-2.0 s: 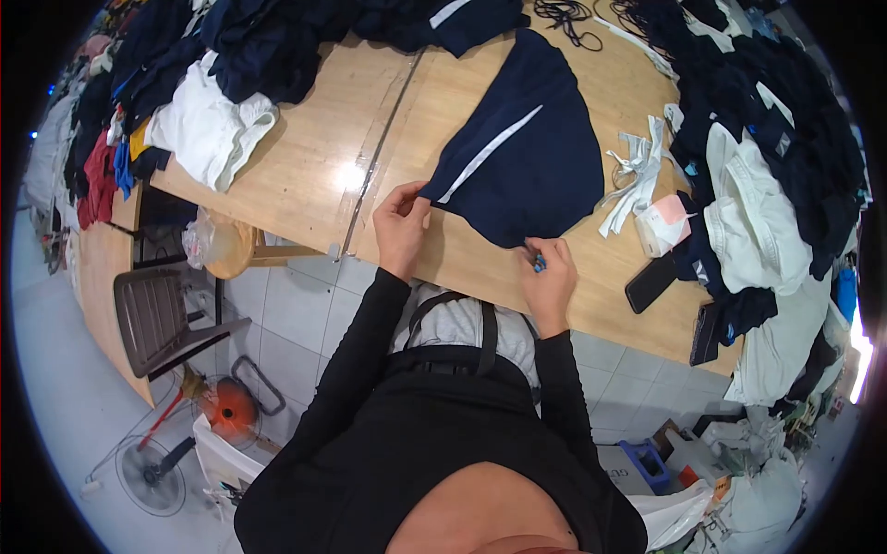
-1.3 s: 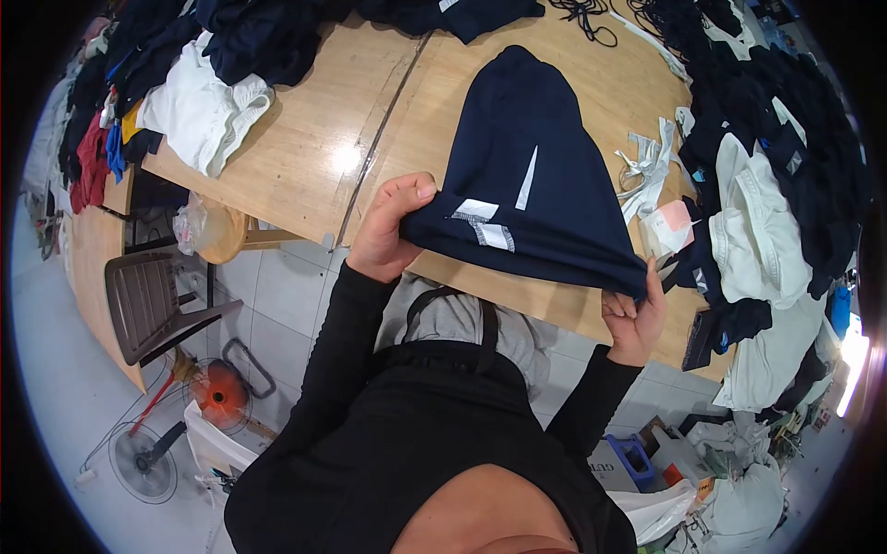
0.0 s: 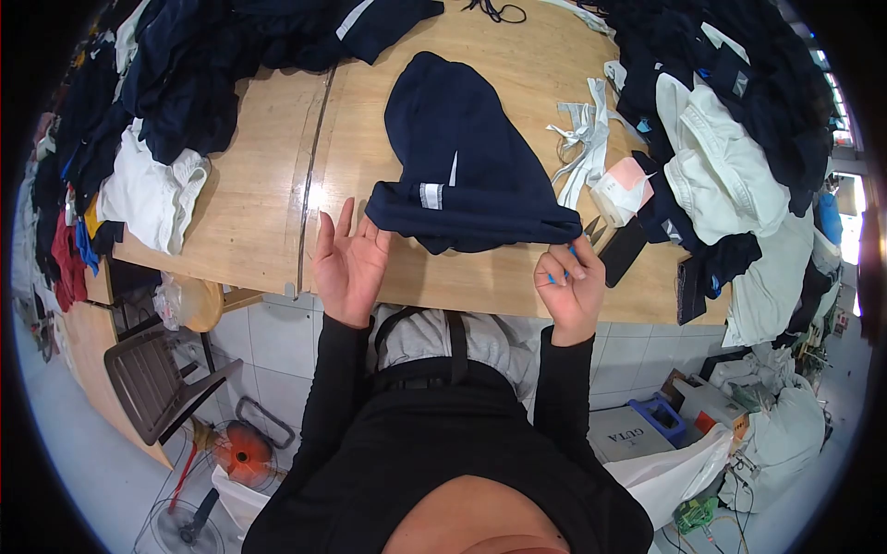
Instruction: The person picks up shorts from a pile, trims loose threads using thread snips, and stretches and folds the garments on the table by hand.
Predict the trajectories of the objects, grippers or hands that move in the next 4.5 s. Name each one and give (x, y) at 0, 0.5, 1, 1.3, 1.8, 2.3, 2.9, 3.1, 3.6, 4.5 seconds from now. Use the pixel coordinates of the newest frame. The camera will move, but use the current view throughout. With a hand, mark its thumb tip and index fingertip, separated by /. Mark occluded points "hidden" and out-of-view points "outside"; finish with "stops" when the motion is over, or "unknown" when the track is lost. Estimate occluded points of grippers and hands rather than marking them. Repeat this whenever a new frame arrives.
navy shorts with white stripe: (464, 163) (459, 162) (414, 187) (412, 164) (400, 168) (402, 167) (391, 158) (382, 162) (383, 172) (363, 155)
blue thread snips: (579, 245) (579, 253) (585, 289) (559, 245) (542, 245) stops
left hand: (318, 214)/(353, 193) (322, 213)/(355, 191) (292, 259)/(265, 217) (283, 249)/(289, 239) (260, 234)/(237, 226) (371, 224)/(360, 248) (281, 213)/(289, 196) (260, 199)/(268, 181) (237, 207)/(240, 194) (286, 168)/(320, 147)
right hand: (581, 231)/(578, 220) (583, 227)/(578, 217) (533, 278)/(541, 267) (536, 241)/(532, 240) (531, 233)/(524, 228) stops

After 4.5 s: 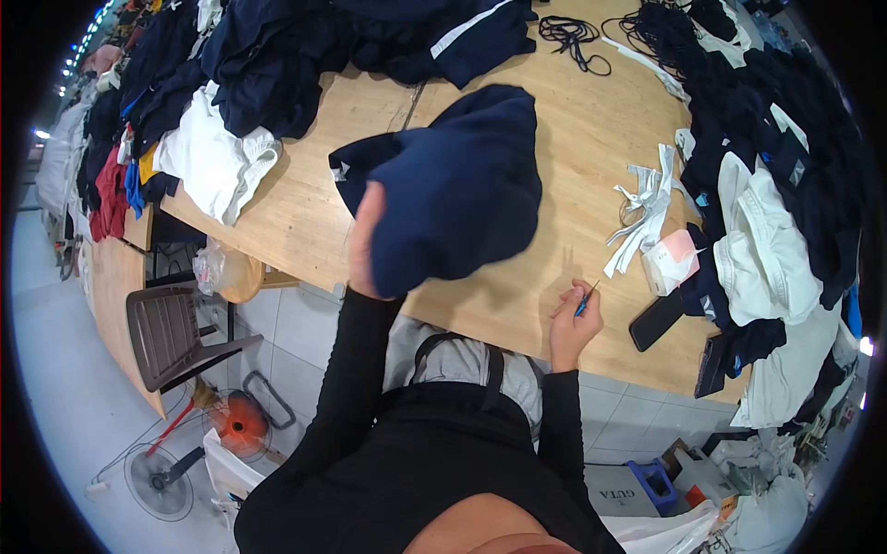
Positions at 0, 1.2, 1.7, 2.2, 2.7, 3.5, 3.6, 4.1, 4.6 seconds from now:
navy shorts with white stripe: (450, 187) (392, 184) (392, 184) (392, 184) (392, 184) (445, 201) (447, 210) (457, 234) (455, 244)
blue thread snips: (586, 299) (581, 299) (584, 298) (584, 297) (580, 297) (592, 298) (594, 298) (586, 244) (586, 244)
left hand: (373, 182)/(410, 169) (322, 218)/(316, 197) outside outside (434, 257)/(423, 254) (532, 264)/(545, 239) (511, 280)/(515, 260) (452, 184)/(427, 170) (354, 213)/(369, 205)
right hand: (578, 289)/(573, 284) (577, 288)/(573, 285) (577, 285)/(571, 282) (576, 286)/(571, 283) (577, 287)/(572, 287) (588, 296)/(611, 287) (582, 295)/(610, 287) (523, 282)/(540, 258) (586, 276)/(575, 260)

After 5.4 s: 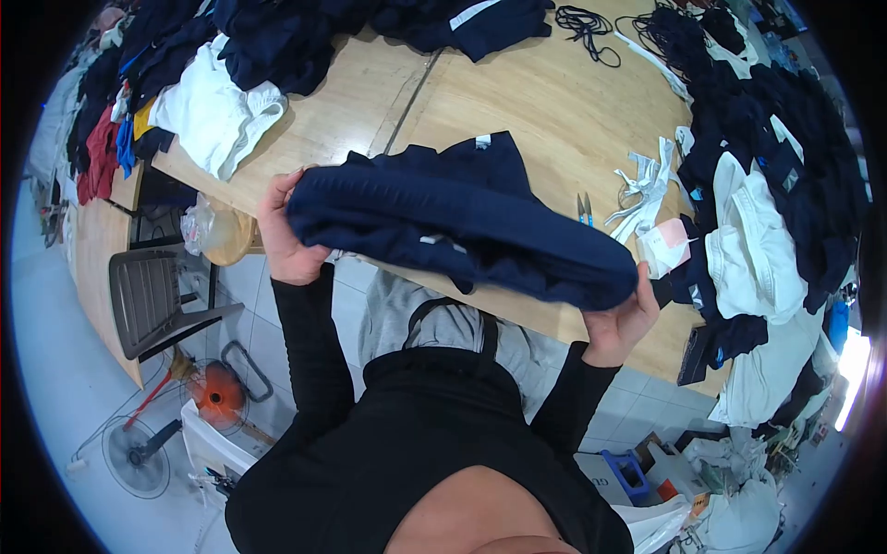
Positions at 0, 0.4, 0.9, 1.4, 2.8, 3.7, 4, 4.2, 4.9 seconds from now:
navy shorts with white stripe: (457, 222) (508, 217) (461, 218) (846, 272) hidden hidden hidden hidden hidden
left hand: (292, 179)/(317, 170) (325, 175)/(317, 149) (400, 173)/(355, 90) (460, 242)/(480, 118) (635, 318)/(606, 338) (614, 338)/(593, 342) (621, 338)/(594, 349) (615, 337)/(582, 339) (603, 330)/(571, 330)
right hand: (639, 258)/(620, 251) (594, 244)/(608, 224) (581, 380)/(708, 267) unknown

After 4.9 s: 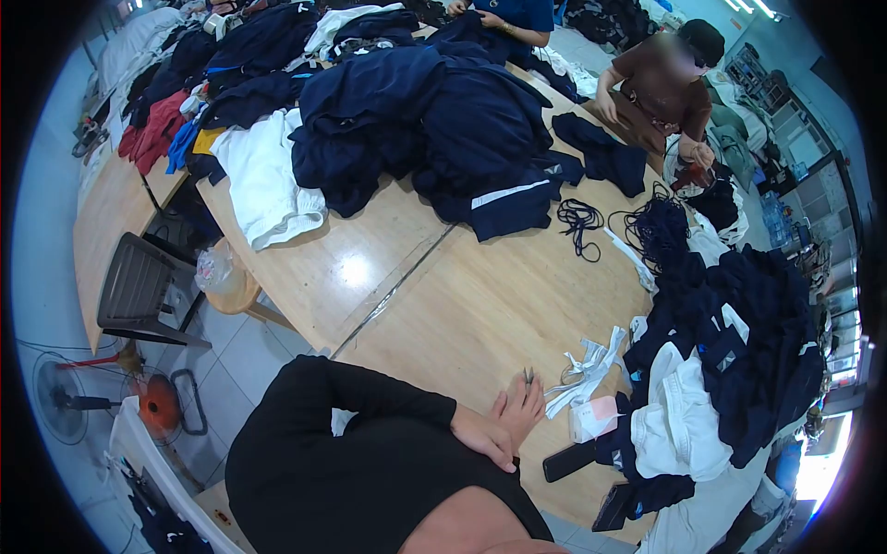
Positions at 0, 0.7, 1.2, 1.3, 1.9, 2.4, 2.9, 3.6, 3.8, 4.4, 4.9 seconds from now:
left hand: (511, 471)/(490, 467) (518, 476)/(496, 472) (519, 474)/(496, 471) (522, 475)/(491, 471) (516, 476)/(501, 474) (433, 477)/(487, 477) (354, 463)/(398, 461) (389, 430)/(442, 427) (390, 424)/(432, 424) (398, 420)/(430, 415) (397, 427)/(437, 424)

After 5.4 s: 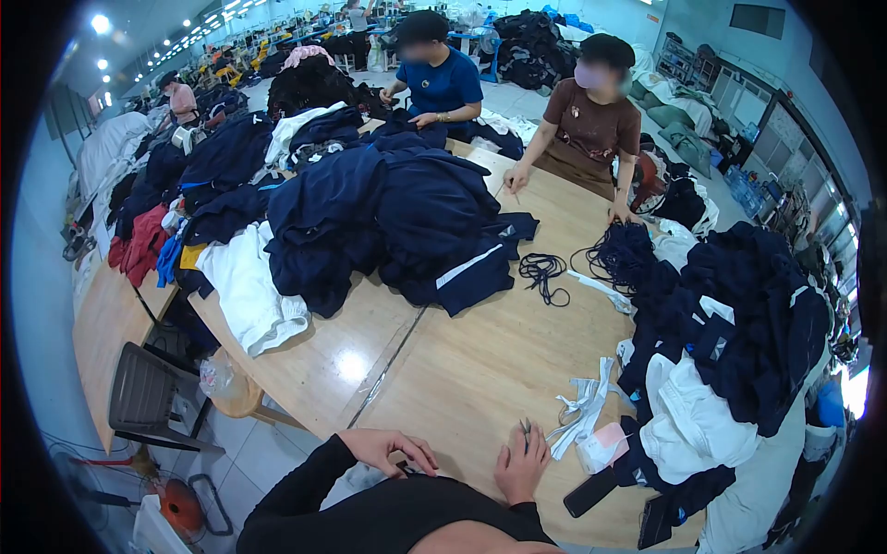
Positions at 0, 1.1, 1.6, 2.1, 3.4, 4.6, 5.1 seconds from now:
left hand: (399, 486)/(433, 474) (403, 484)/(447, 452) (401, 480)/(444, 453) (404, 480)/(443, 457) (394, 485)/(440, 456) (402, 484)/(444, 443) (403, 479)/(446, 440)

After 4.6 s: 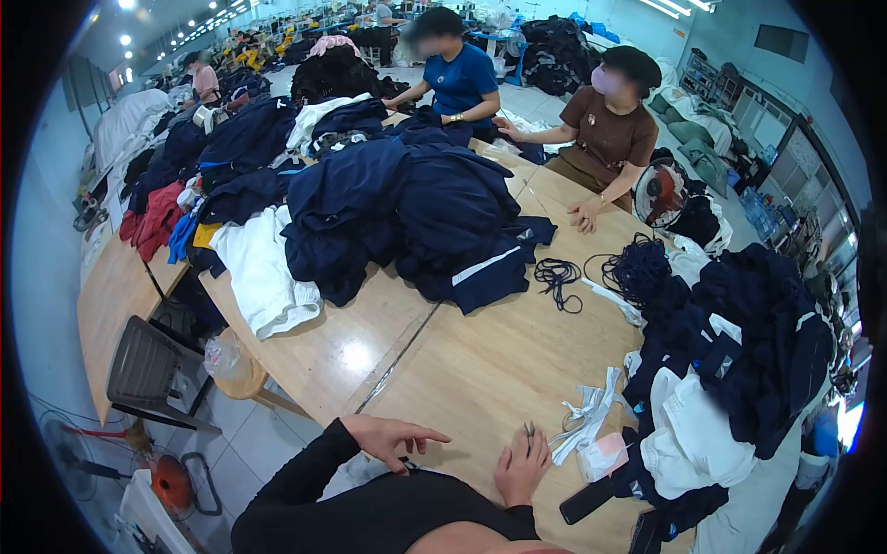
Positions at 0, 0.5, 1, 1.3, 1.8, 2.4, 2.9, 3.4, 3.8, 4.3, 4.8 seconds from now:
blue thread snips: (529, 435) (530, 435) (528, 434) (528, 433) (526, 433) (529, 436) (531, 438) (534, 439) (550, 439) (575, 438) hidden
navy shorts with blue stripe: hidden hidden hidden hidden (335, 199) (335, 199) (355, 184) (379, 195) (453, 380) (471, 388) (505, 399)
left hand: (404, 478)/(450, 439) (406, 472)/(452, 437) (238, 471)/(427, 519) (239, 520)/outside (151, 483)/outside (399, 239)/(411, 242) (354, 186)/(360, 190) (393, 220)/(413, 219) (464, 421)/(471, 398) (497, 440)/(510, 394) (421, 395)/(424, 384)
right hand: (507, 451)/(524, 432) (508, 452)/(525, 433) (507, 450)/(524, 432) (508, 449)/(523, 431) (506, 451)/(522, 432) (508, 449)/(523, 431) (509, 452)/(525, 434) (510, 452)/(526, 435) (540, 437)/(557, 424) (508, 429)/(514, 416) (581, 443)/(580, 429)

